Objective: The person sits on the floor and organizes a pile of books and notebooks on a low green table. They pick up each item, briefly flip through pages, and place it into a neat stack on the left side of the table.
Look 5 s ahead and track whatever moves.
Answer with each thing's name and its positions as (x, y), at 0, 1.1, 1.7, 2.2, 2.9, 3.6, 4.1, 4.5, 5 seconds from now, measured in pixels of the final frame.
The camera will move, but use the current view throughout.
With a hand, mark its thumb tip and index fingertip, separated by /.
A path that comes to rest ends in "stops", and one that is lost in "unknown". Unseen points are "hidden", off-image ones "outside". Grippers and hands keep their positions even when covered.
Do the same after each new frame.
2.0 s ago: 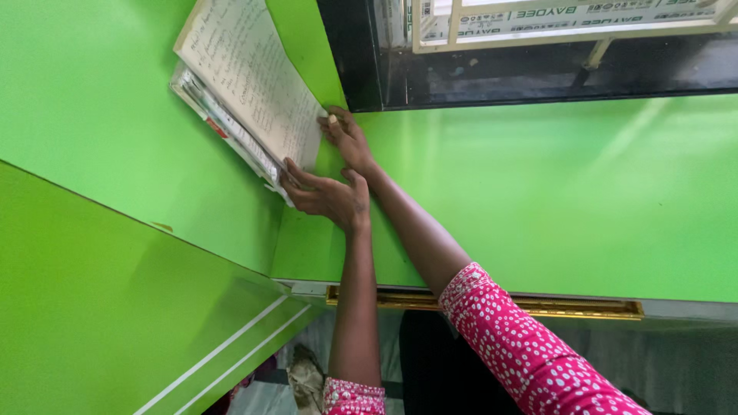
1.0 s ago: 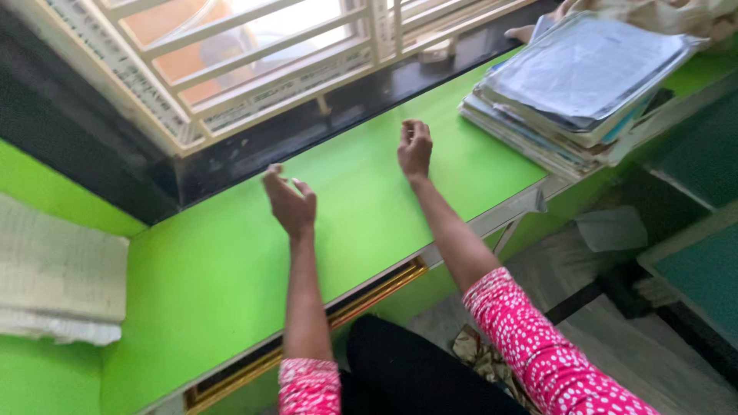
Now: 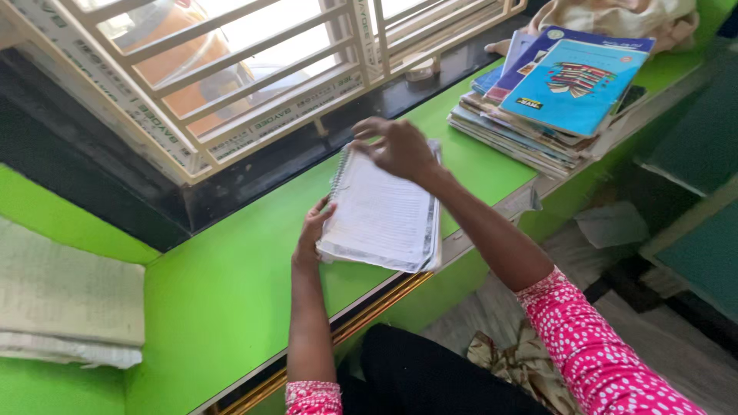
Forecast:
spiral-bound printed book: (384, 210) (197, 210) (25, 287) outside outside outside outside outside outside
left hand: (334, 205)/(337, 193) (222, 260)/(188, 243) (105, 332)/(74, 351) (84, 343)/(49, 371) (93, 330)/(29, 366) (124, 312)/(76, 299) (127, 313)/(80, 302) (138, 309)/(102, 294) (143, 301)/(116, 287)
right hand: (353, 150)/(358, 134) (270, 213)/(271, 168) (144, 271)/(148, 237) (152, 305)/(146, 284) (155, 292)/(150, 278) (169, 273)/(170, 262) (177, 277)/(175, 267) (177, 275)/(177, 266) (182, 269)/(182, 262)

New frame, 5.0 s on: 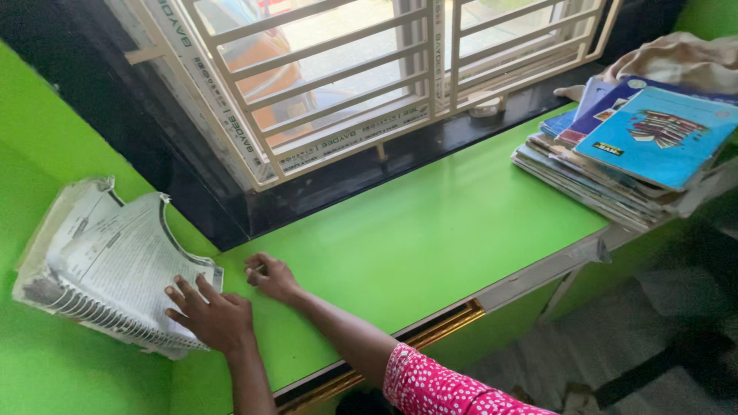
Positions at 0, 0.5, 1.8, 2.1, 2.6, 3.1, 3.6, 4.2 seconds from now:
spiral-bound printed book: (125, 265) (129, 265) (156, 265) (107, 336) stops
light blue notebook: (657, 133) (657, 133) (657, 133) (680, 138) (680, 154) (372, 201) (238, 221) (121, 274)
left hand: (215, 295)/(195, 278) (225, 287)/(206, 275) (226, 285)/(217, 276) (318, 236)/(305, 217) (383, 209)/(380, 199) (340, 214)/(347, 193) (242, 265)/(237, 260) (136, 292)/(100, 305)
right hand: (249, 270)/(249, 262) (253, 267)/(253, 259) (528, 130)/(579, 90) (545, 165)/(604, 128) (541, 184)/(551, 151) (404, 195)/(400, 185) (261, 229)/(259, 220) (215, 290)/(218, 273)

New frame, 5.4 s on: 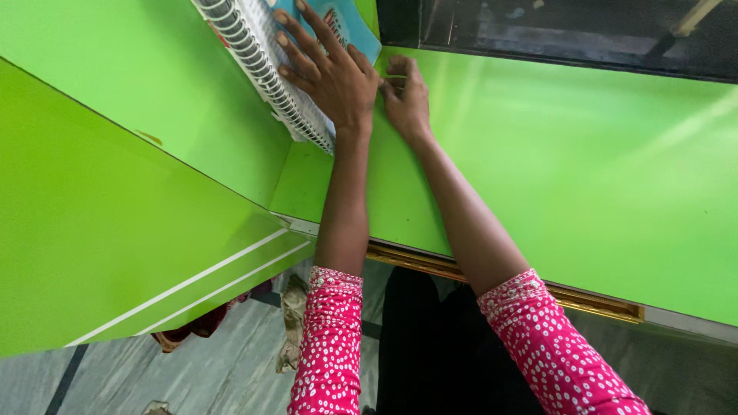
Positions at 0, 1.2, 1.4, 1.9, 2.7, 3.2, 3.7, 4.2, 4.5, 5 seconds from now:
light blue notebook: (337, 23) (350, 32) (350, 32) (350, 32) (350, 32) (350, 32) hidden hidden hidden hidden
purple notebook with mother and child picture: hidden hidden hidden hidden outside outside (372, 14) (400, 10) outside outside
left hand: (346, 44)/(305, 11) (437, 108)/(445, 82) (437, 144)/(451, 124) (620, 169)/(655, 162) (624, 140)/(620, 125) (564, 130)/(533, 95) (317, 42)/(275, 18) (323, 45)/(270, 37) (366, 73)/(330, 41) (431, 116)/(447, 98)
right hand: (386, 83)/(394, 61) (442, 107)/(452, 84) (524, 133)/(534, 110) (717, 176)/(731, 159) outside outside/(732, 119) (506, 112)/(512, 96) (513, 109)/(521, 94) (510, 110)/(517, 96) (579, 122)/(592, 105)

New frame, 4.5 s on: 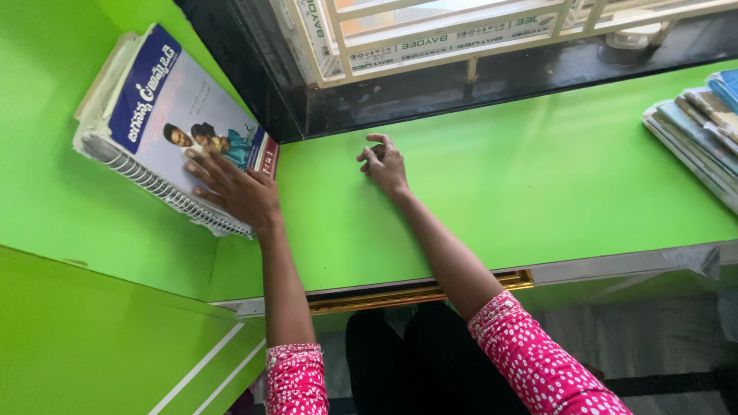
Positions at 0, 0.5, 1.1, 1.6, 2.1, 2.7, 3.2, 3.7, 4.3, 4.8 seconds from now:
purple notebook with mother and child picture: (190, 121) (152, 112) stops
white and red notebook: outside outside outside outside (412, 125) (215, 142) (232, 127) (216, 124) (212, 123) (227, 129)
left hand: (248, 163)/(210, 152) (311, 174)/(315, 158) (431, 153)/(442, 137) (432, 140)/(421, 130) (396, 144)/(362, 124) (240, 175)/(196, 178) (246, 168)/(218, 157) (280, 162)/(276, 130) (279, 157)/(267, 129) (302, 177)/(297, 173)
right hand: (367, 148)/(369, 138) (415, 138)/(420, 124) (726, 120)/outside (675, 103)/(687, 84) (471, 115)/(471, 107) (349, 161)/(353, 144) (352, 162)/(356, 147) (352, 162)/(355, 148) (352, 164)/(353, 151) (365, 191)/(359, 177)

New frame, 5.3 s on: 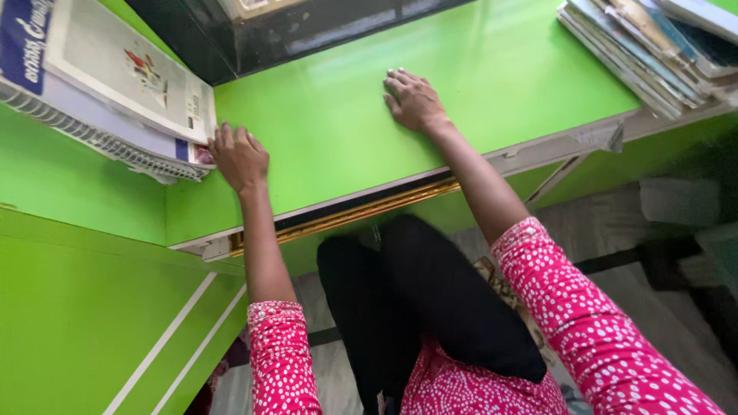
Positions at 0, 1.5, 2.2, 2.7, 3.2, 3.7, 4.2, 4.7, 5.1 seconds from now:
purple and green notebook: hidden outside outside (542, 72) (371, 105) (372, 99) (136, 27) (150, 62) (107, 16)
left hand: (248, 132)/(242, 128) (448, 38)/(459, 11) (701, 43)/(659, 18) (510, 108)/(494, 77) (368, 135)/(322, 108) (344, 116)/(311, 118) (146, 93)/(108, 95) (181, 109)/(133, 89) (228, 116)/(220, 109)
right hand: (387, 97)/(389, 80) outside outside (572, 77)/(638, 55) (408, 92)/(417, 95) (386, 85)/(402, 65) (192, 71)/(181, 26) (218, 139)/(203, 111) (276, 112)/(272, 102)

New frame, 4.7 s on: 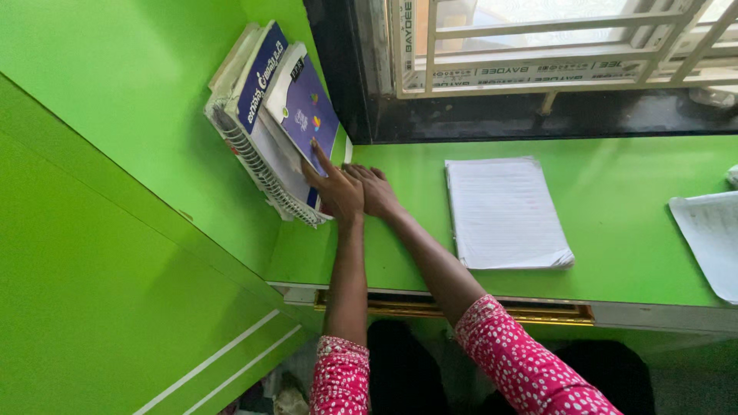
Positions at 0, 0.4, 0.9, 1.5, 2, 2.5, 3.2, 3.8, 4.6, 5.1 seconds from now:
purple and green notebook: (309, 115) (293, 76) stops
white coverless lined notebook: (505, 213) (505, 213) (497, 207) (317, 118) (326, 121) (318, 122) stops
white handwritten paper booklet: (712, 242) (712, 242) (712, 242) (712, 242) (712, 242) (712, 242) (712, 242) outside (497, 157) (343, 122)
left hand: (337, 167)/(312, 142) (368, 182)/(362, 174) (471, 206)/(453, 185) (338, 165)/(307, 166) (352, 179)/(306, 173) (356, 197)/(325, 167) (385, 195)/(379, 170) (478, 198)/(462, 171) (488, 203)/(478, 188) (360, 166)/(330, 161)
right hand: (345, 195)/(342, 168) (408, 190)/(407, 180) (522, 189)/(540, 179) (342, 170)/(350, 140) (377, 193)/(377, 176) (463, 230)/(474, 200) outside outside (521, 197)/(527, 177) (369, 149)/(381, 121)

